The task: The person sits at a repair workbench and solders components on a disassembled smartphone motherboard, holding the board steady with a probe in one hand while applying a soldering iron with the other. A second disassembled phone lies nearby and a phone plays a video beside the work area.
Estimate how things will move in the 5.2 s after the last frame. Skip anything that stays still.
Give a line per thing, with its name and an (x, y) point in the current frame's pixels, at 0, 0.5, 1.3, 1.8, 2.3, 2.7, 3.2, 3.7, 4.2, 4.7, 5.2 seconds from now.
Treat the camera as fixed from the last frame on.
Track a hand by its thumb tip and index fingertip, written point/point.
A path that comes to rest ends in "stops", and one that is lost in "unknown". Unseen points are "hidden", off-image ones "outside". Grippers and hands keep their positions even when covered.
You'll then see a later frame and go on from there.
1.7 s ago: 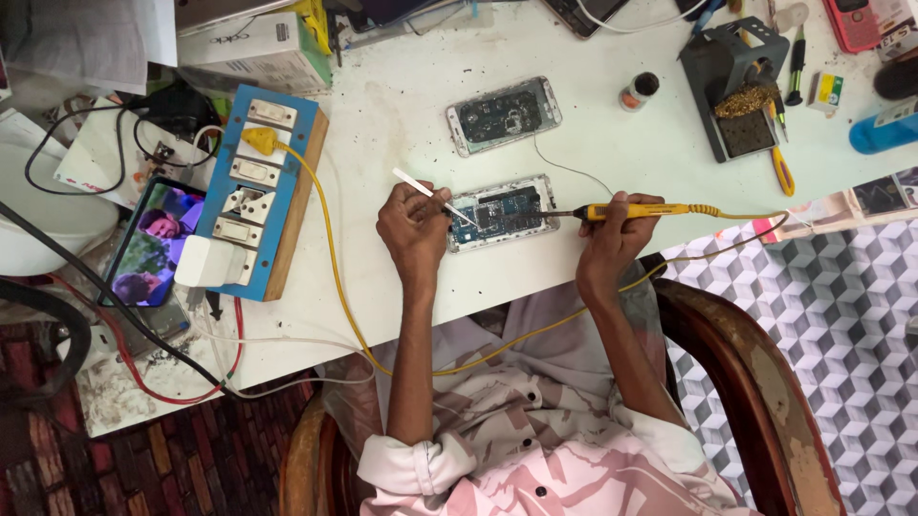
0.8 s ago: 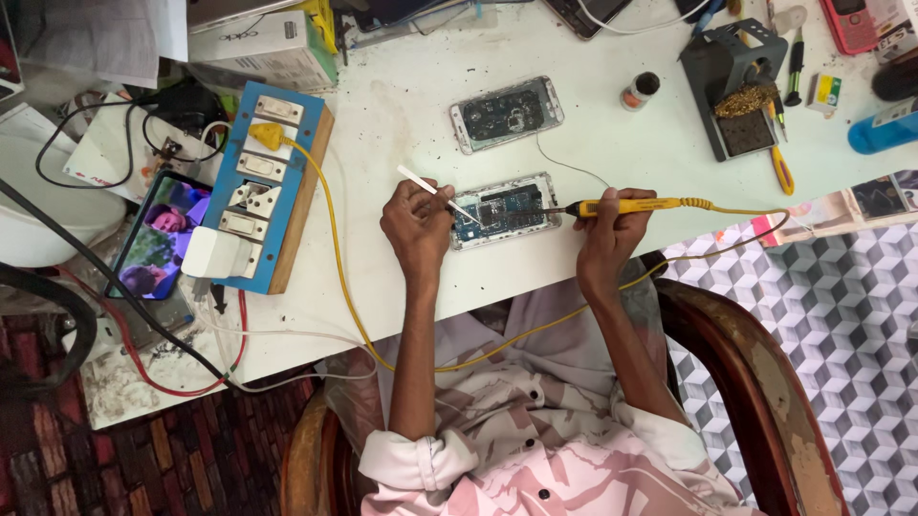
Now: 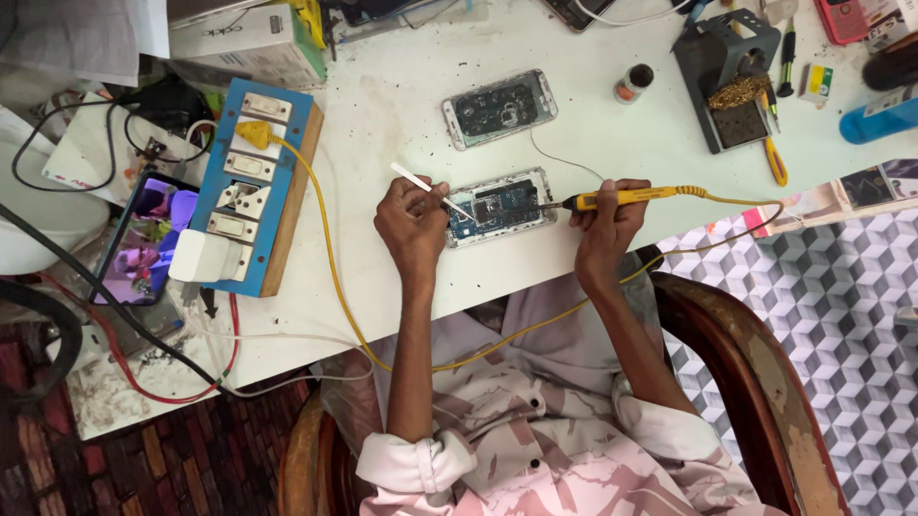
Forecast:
yellow soldering iron: (610, 198) (610, 198) (607, 226) (601, 232) (609, 210) (615, 215) (617, 219) (609, 224) (606, 216) (603, 230) (599, 216)
right hand: (610, 180)/(610, 190) (611, 180)/(612, 188) (607, 211)/(617, 210) (596, 218)/(611, 219) (607, 199)/(618, 187) (615, 200)/(630, 190) (615, 204)/(628, 197) (605, 210)/(616, 215) (602, 199)/(607, 208) (599, 214)/(607, 220) (592, 205)/(601, 212)

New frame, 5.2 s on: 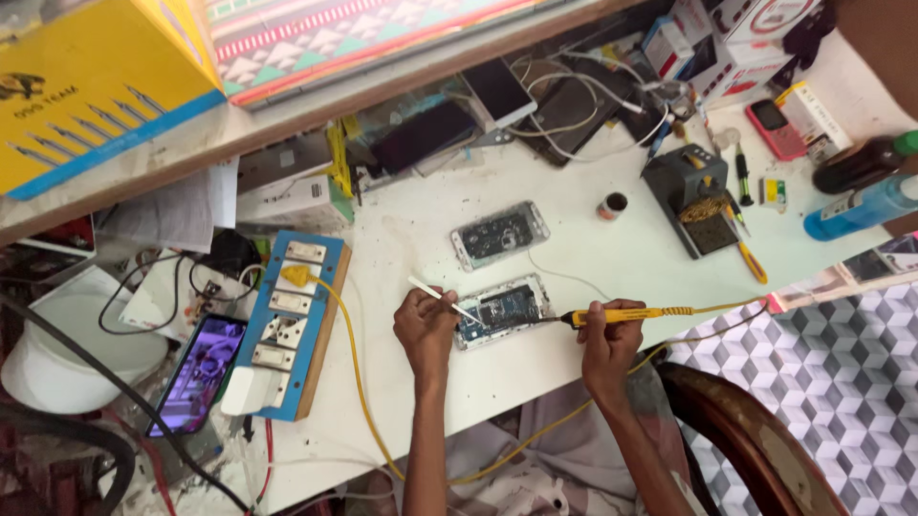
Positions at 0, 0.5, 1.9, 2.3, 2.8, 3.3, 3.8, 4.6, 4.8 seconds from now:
yellow soldering iron: (604, 315) (605, 300) stops
right hand: (595, 305)/(605, 311) (597, 290)/(604, 298) (595, 288)/(606, 294) (601, 285)/(611, 290) (599, 282)/(608, 287) (598, 281)/(607, 286) (598, 282)/(605, 287) (600, 282)/(607, 288) (602, 286)/(611, 292)

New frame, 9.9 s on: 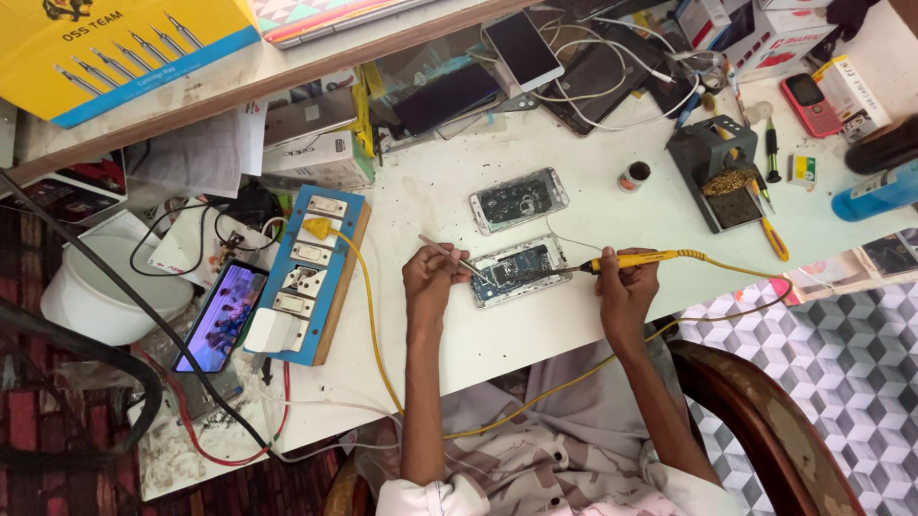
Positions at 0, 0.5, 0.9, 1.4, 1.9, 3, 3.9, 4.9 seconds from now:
yellow soldering iron: (620, 261) (622, 261) (625, 262) (626, 261) (625, 264) (630, 268) (615, 312) (602, 329)
right hand: (607, 250)/(618, 257) (610, 250)/(621, 257) (612, 251)/(623, 258) (613, 251)/(624, 256) (615, 251)/(624, 257) (619, 256)/(631, 262) (596, 300)/(620, 302) (582, 318)/(604, 318)

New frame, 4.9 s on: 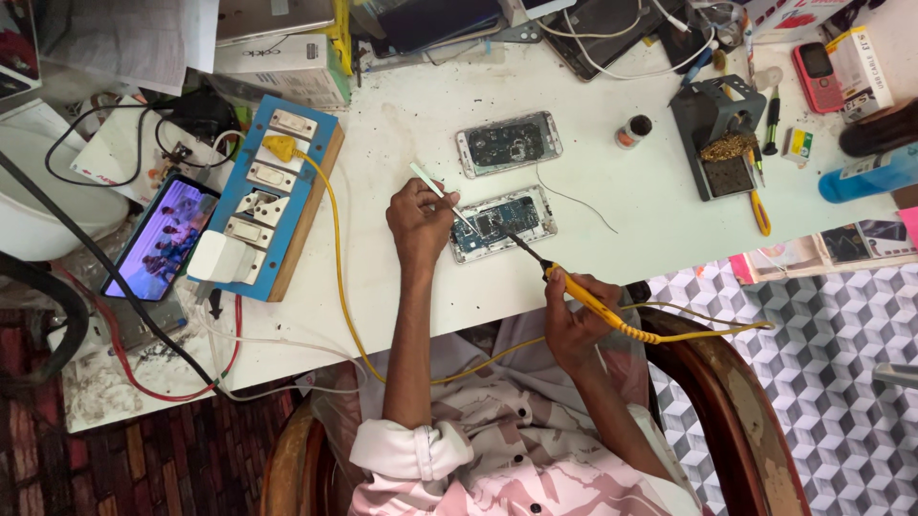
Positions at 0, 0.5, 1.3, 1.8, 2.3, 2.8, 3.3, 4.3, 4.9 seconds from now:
yellow soldering iron: (575, 290) (584, 278) (614, 225) (611, 231) stops
metal tweezers probe: (445, 198) (445, 196) (444, 189) (417, 208) (421, 194) (409, 215) (395, 239) (403, 229) (414, 206)
left hand: (453, 197)/(442, 194) (455, 195)/(444, 192) (453, 190)/(444, 184) (427, 201)/(411, 198) (430, 188)/(423, 190) (414, 207)/(402, 209) (402, 228)/(390, 231) (405, 217)/(398, 224) (412, 193)/(411, 204)
right hand: (556, 277)/(579, 278) (572, 262)/(590, 267) (612, 209)/(611, 218) (606, 215)/(606, 223) stops

